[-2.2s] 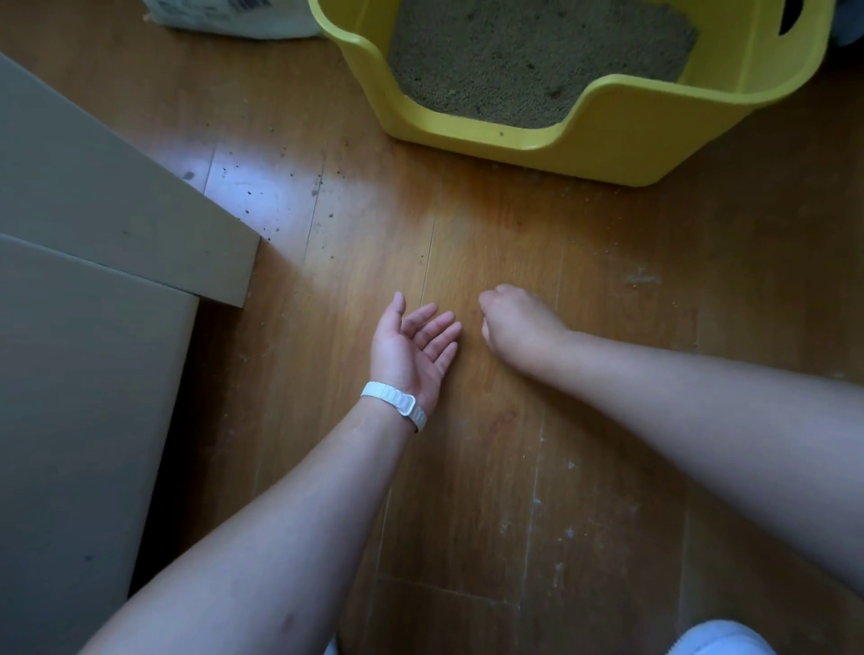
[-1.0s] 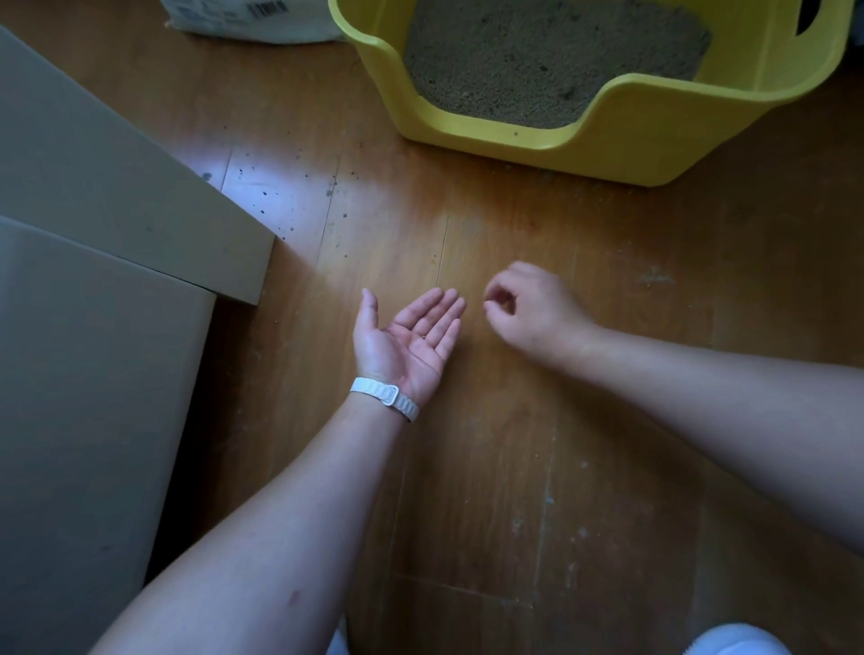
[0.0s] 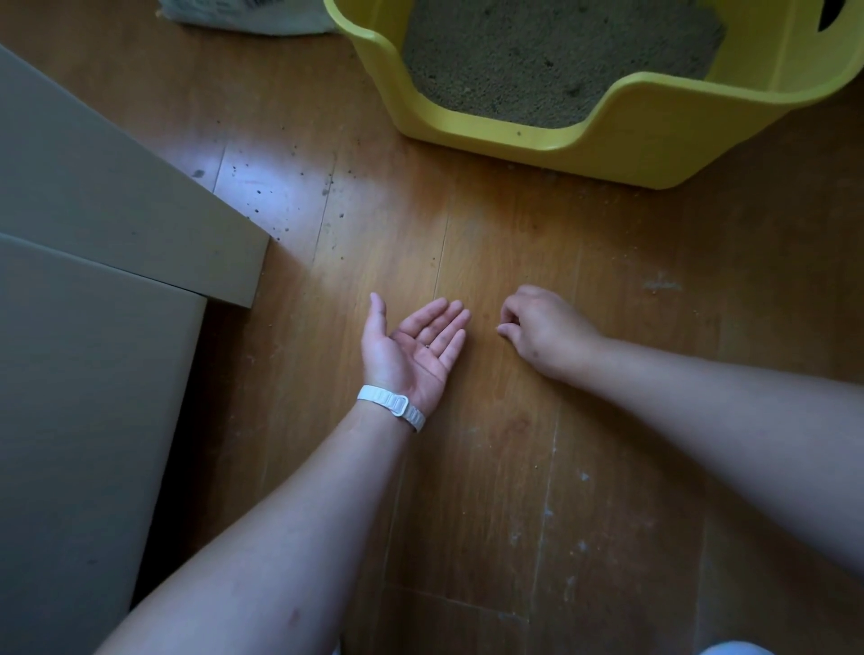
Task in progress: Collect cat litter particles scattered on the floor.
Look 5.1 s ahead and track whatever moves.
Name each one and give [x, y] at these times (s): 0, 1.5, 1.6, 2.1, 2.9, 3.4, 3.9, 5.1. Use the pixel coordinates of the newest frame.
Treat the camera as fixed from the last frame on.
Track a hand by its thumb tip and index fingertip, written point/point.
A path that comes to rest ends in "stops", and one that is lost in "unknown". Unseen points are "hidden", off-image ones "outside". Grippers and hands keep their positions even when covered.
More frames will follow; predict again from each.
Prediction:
small bunch of cat litter particles: [414, 354] [425, 351] [424, 350] [420, 349] [440, 348] [426, 349] stops
right hand: [496, 320]/[505, 323] [509, 329]/[508, 323] [512, 326]/[512, 322] [511, 327]/[513, 325] [484, 312]/[485, 318] [474, 324]/[468, 326] [510, 325]/[512, 323] [524, 320]/[521, 300]

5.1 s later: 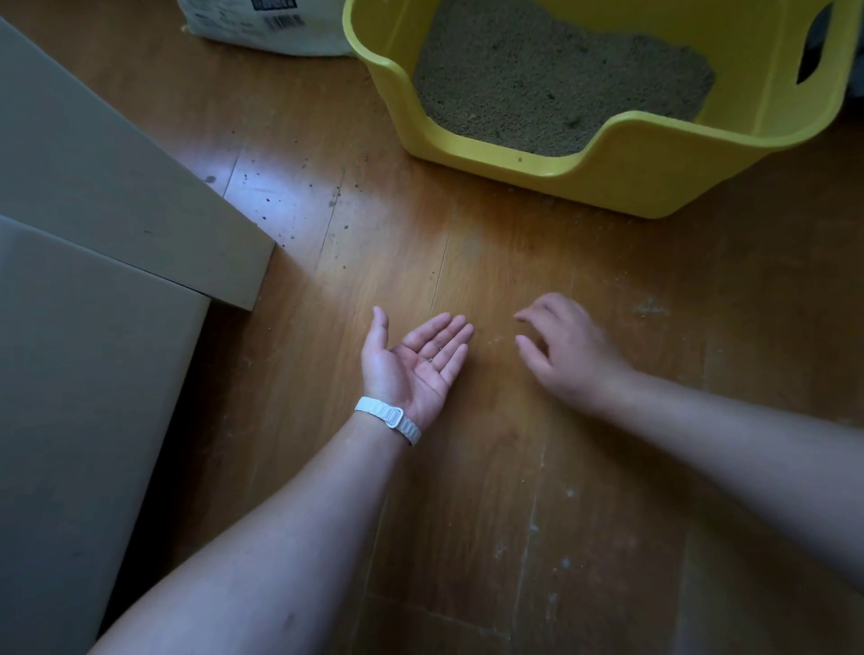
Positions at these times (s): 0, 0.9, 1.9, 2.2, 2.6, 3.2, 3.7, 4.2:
small bunch of cat litter particles: [427, 359] [424, 360] [420, 366] [421, 368] [425, 368] [431, 370] [442, 385] [432, 382]
left hand: [386, 305]/[456, 323] [380, 304]/[450, 322] [379, 310]/[447, 329] [384, 311]/[450, 331] [390, 312]/[455, 335] [399, 315]/[462, 336] [416, 334]/[472, 352] [406, 330]/[466, 347]
right hand: [518, 336]/[515, 316] [503, 427]/[492, 378] [494, 351]/[489, 327] [507, 361]/[500, 343] [506, 353]/[497, 347] [502, 334]/[499, 340] [491, 352]/[487, 348] [498, 343]/[499, 345]

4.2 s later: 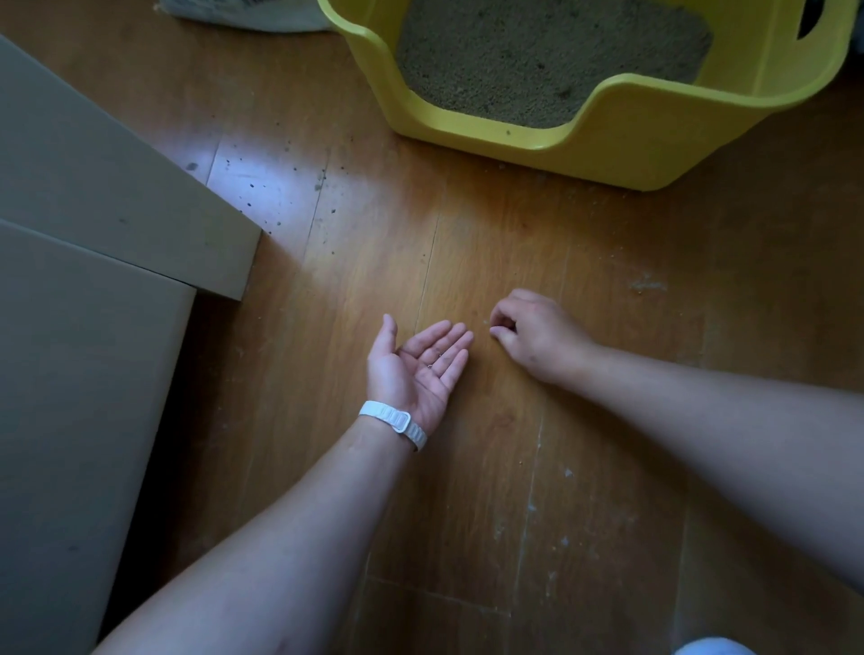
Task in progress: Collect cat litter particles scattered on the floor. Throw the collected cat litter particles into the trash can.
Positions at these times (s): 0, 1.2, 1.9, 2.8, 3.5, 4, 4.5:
small bunch of cat litter particles: [425, 366] [487, 267] [649, 175] hidden hidden hidden hidden
left hand: [396, 314]/[458, 329] [446, 213]/[522, 210] [583, 26]/[730, 25] unknown
right hand: [492, 325]/[493, 326] [543, 219]/[524, 198] outside unknown

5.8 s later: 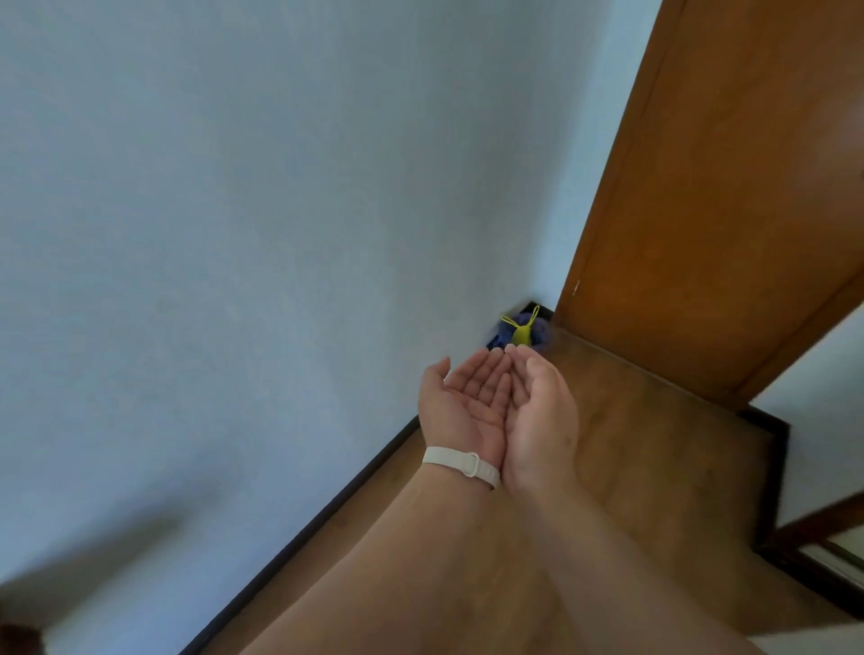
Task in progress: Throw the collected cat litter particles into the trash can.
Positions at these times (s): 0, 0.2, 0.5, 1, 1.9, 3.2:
small bunch of cat litter particles: [483, 404] [516, 369] [576, 321] [667, 234] [587, 200] [526, 317]
left hand: [454, 359]/[494, 357] [495, 325]/[532, 329] [561, 284]/[591, 291] [656, 204]/[676, 210] [575, 185]/[589, 189] [521, 307]/[527, 309]
right hand: [521, 363]/[507, 347] [555, 330]/[543, 316] [612, 290]/[601, 280] [698, 207]/[684, 202] [600, 181]/[591, 181] [536, 304]/[535, 303]

